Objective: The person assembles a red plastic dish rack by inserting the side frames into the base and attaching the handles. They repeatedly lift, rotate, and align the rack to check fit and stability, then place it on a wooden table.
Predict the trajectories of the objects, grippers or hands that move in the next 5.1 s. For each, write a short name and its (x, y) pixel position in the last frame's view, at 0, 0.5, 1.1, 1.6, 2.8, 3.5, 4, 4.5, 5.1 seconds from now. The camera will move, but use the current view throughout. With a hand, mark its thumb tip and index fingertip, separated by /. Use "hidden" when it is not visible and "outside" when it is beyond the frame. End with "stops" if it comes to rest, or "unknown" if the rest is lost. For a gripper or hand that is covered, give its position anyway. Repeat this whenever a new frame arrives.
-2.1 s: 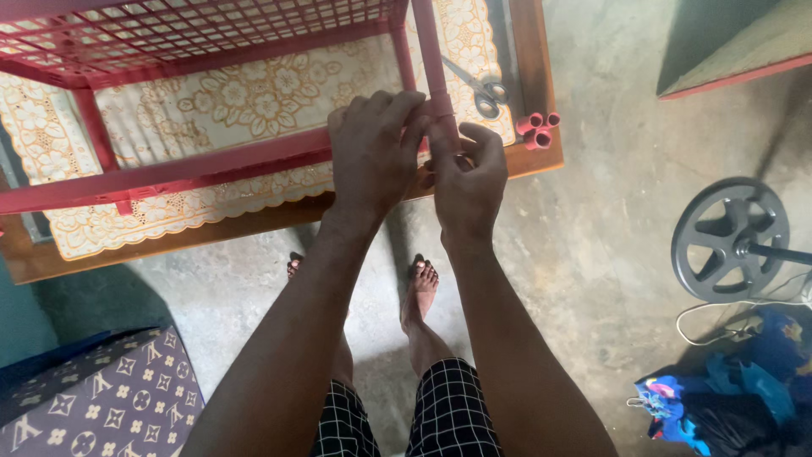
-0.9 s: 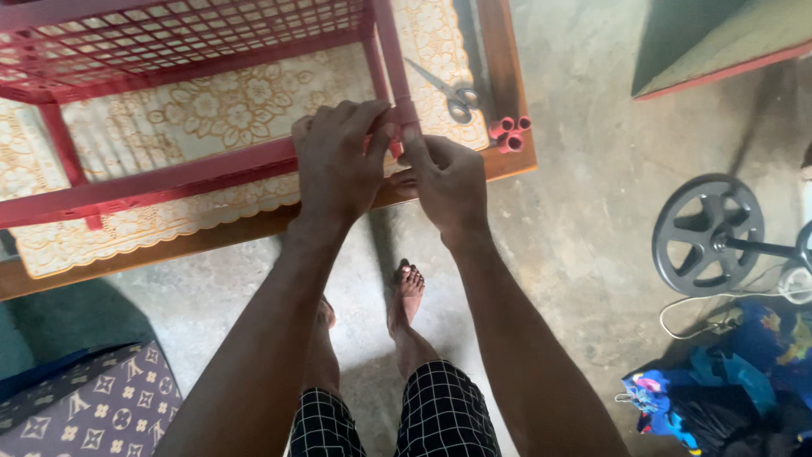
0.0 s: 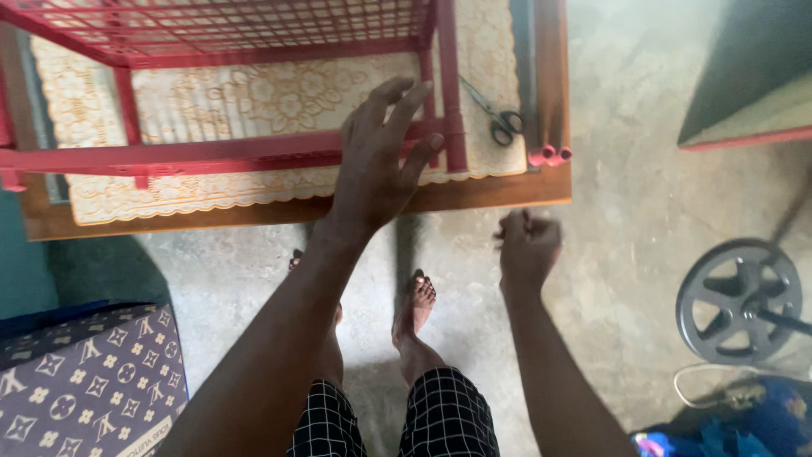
red plastic dish rack: (247, 51) (247, 51) outside outside outside (290, 17) (255, 20) (255, 20) outside
red plastic foot cap: (535, 226) (203, 176) (30, 160) (26, 152) (2, 148) outside stops
left hand: (437, 137)/(426, 88) outside (68, 103)/(84, 97) (64, 94)/(85, 84) (47, 101)/(76, 94) (54, 114)/(72, 104) (193, 205)/(170, 186) (194, 155)/(166, 148) (282, 6)/(283, 4)
right hand: (515, 211)/(523, 222) (207, 194)/(215, 167) (71, 167)/(99, 146) (60, 163)/(93, 158) (28, 147)/(48, 163) (89, 177)/(127, 161) (488, 222)/(517, 214) (500, 99)/(491, 104) (413, 33)/(417, 46)

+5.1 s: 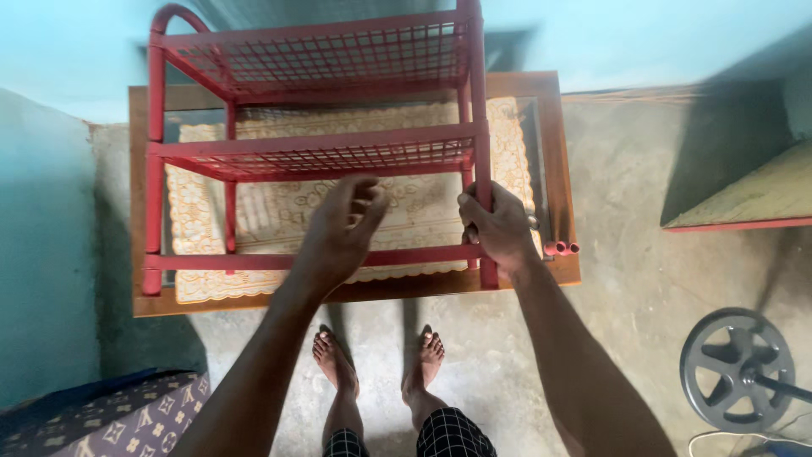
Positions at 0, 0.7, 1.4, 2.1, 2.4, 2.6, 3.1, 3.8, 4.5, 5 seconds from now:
red plastic dish rack: (324, 152) (297, 137) (161, 85) (282, 109) (219, 105) (166, 108) (257, 118) (337, 163) (342, 179) (318, 184)
red plastic foot cap: (488, 275) (278, 294) outside outside outside outside outside (188, 297) (207, 294) (222, 302)
red plastic foot cap: (151, 282) (119, 275) (193, 309) (221, 326) (233, 333) (175, 342) (346, 301) (463, 273) (461, 284) (460, 293)
red curved plastic handle: (173, 13) (151, 61) (249, 65) (370, 70) (317, 83) (293, 85) (420, 2) hidden hidden hidden
left hand: (385, 196)/(378, 185) (301, 131)/(297, 115) outside (192, 11)/outside outside outside outside (144, 146)/(157, 148) (169, 155)/(179, 157) (250, 195)/(226, 177)
right hand: (461, 196)/(463, 202) (409, 195)/(420, 195) (63, 55)/(92, 42) (35, 134)/(99, 115) outside/(30, 70) (336, 138)/(349, 115) (438, 190)/(437, 185) (488, 158)/(490, 152) (476, 173)/(480, 168) (520, 202)/(522, 195)

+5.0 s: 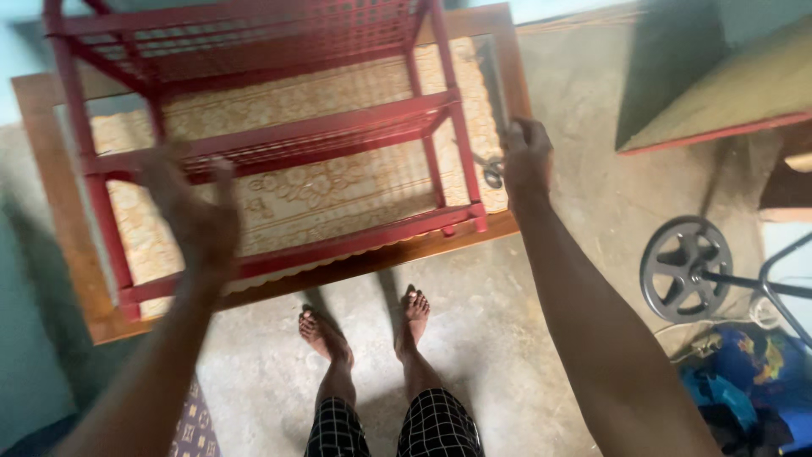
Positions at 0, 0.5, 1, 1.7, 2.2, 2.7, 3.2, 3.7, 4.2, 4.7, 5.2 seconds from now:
red plastic dish rack: (279, 146) (279, 146) (284, 146) (297, 148) (294, 148) (291, 153) (296, 152) (305, 153) (320, 154) (324, 155) (325, 168)
red plastic foot cap: (548, 195) (556, 199) (517, 245) (515, 246) (503, 242) (504, 246) (505, 246) (505, 240) (506, 235) (497, 231) (491, 222)
left hand: (216, 165)/(183, 148) (486, 206)/(468, 172) (489, 211)/(470, 208) (495, 205)/(482, 223) (492, 208)/(477, 220) (488, 209)/(472, 228) (488, 207)/(474, 227) (489, 207)/(475, 226) (490, 207)/(477, 226) (486, 209)/(467, 216) (451, 248)/(439, 233)
right hand: (508, 130)/(509, 122) (548, 197)/(552, 191) (507, 257)/(511, 241) (505, 253)/(511, 242) (487, 245)/(481, 237) (478, 235)/(482, 236) (477, 234)/(483, 236) (475, 227)/(466, 237) (484, 232)/(473, 239) (488, 235)/(472, 246) (542, 183)/(546, 189)

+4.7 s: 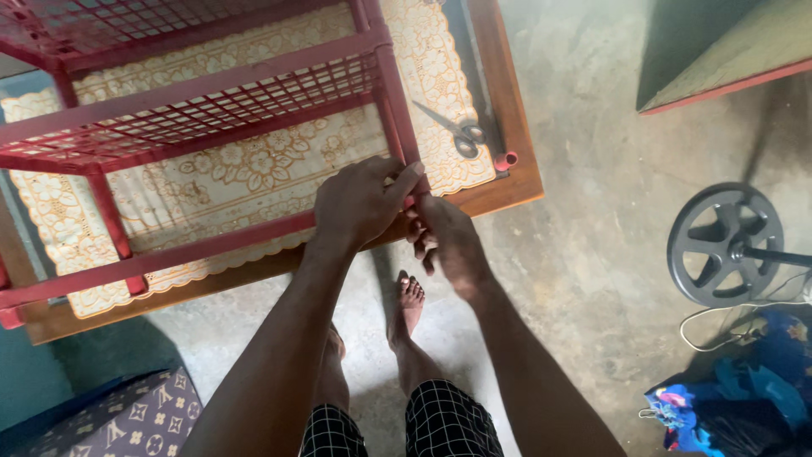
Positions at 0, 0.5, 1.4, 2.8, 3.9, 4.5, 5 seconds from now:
red plastic dish rack: (203, 112) (141, 115) (102, 125) (70, 177) (76, 132) (70, 129) (82, 130)
red plastic foot cap: (505, 161) (522, 152) (14, 311) (0, 292) (12, 283) (44, 281) (72, 275)
left hand: (419, 168)/(406, 180) (349, 217)/(332, 198) outside/(32, 224) (8, 237)/(50, 236) (24, 231)/(65, 231) (15, 234)/(54, 238) (22, 247)/(56, 257)
right hand: (438, 203)/(421, 218) (521, 141)/(527, 148) (38, 320)/(60, 287) (19, 291)/(34, 284) (10, 283)/(53, 287) (23, 283)/(76, 280) (58, 270)/(69, 279)

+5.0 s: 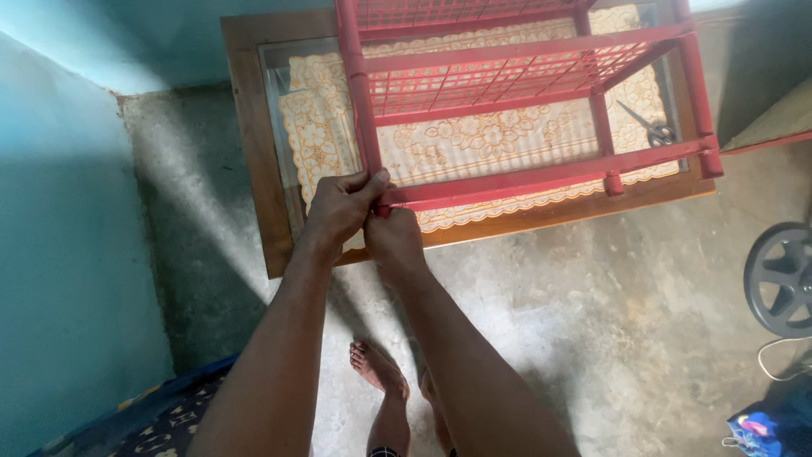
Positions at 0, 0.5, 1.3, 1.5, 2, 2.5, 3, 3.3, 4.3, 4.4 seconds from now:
red plastic dish rack: (514, 79) (516, 68) (456, 91) (455, 78) (475, 23) (470, 15) (466, 54) (460, 62) outside outside
red plastic foot cap: (613, 185) (613, 185) (616, 180) (624, 158) (651, 82) hidden hidden hidden hidden hidden
red plastic foot cap: (710, 164) (710, 164) (695, 157) (712, 139) (769, 105) (667, 81) (630, 97) (616, 97) (773, 10) (782, 2)
red plastic foot cap: (383, 211) (385, 215) (343, 224) (360, 214) (379, 185) (379, 135) (375, 142) (367, 144) (433, 73) (434, 71)
left hand: (387, 173)/(392, 189) (387, 165)/(384, 167) (319, 75)/(310, 70) (316, 76)/(308, 70) (294, 47)/(277, 29) (326, 90)/(301, 44) (346, 136)/(324, 111) (334, 148)/(321, 135) outside outside
right hand: (365, 206)/(361, 218) (409, 236)/(427, 223) (635, 20)/(621, 41) (650, 1)/(633, 21) outside (661, 49)/(675, 13) (645, 92)/(653, 72) (641, 95)/(647, 76) outside outside

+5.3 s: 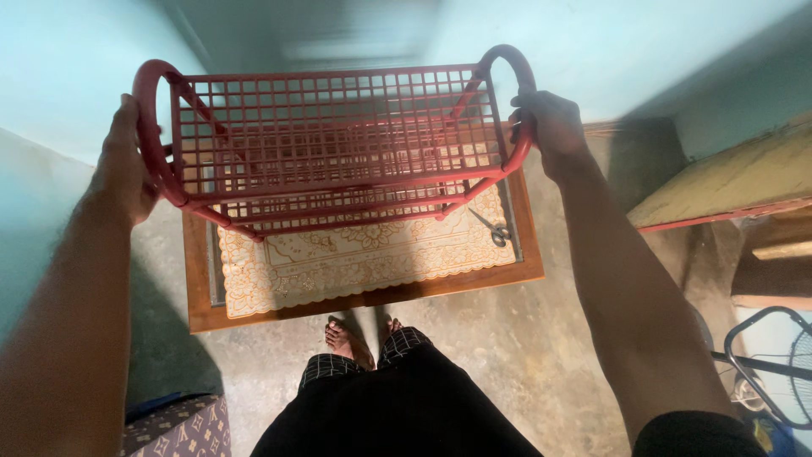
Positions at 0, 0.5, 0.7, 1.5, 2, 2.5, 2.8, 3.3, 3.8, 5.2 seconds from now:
red plastic dish rack: (340, 152) (339, 151) (331, 153) (336, 153) (341, 159) (341, 159) (341, 159) (341, 159) (350, 161) (367, 151)
red curved plastic handle: (525, 83) (524, 105) (505, 102) (530, 49) (343, 6) (331, 29) outside (292, 68) (343, 145) (225, 177)
left hand: (120, 98)/(165, 120) (471, 103)/(464, 65) (467, 98)/(467, 66) (476, 50)/(479, 68) (319, 48)/(357, 63) (318, 65)/(394, 62) (341, 26)/(353, 17) (331, 113)/(331, 124) (337, 207)/(312, 166) (197, 187)/(185, 184)
right hand: (525, 99)/(515, 106) (492, 51)/(490, 72) (475, 66)/(479, 78) (537, 11)/(513, 22) (385, 114)/(371, 102) (334, 105)/(321, 95) (404, 53)/(410, 48) (392, 123)/(363, 130) (363, 177)/(348, 126) (221, 189)/(208, 170)

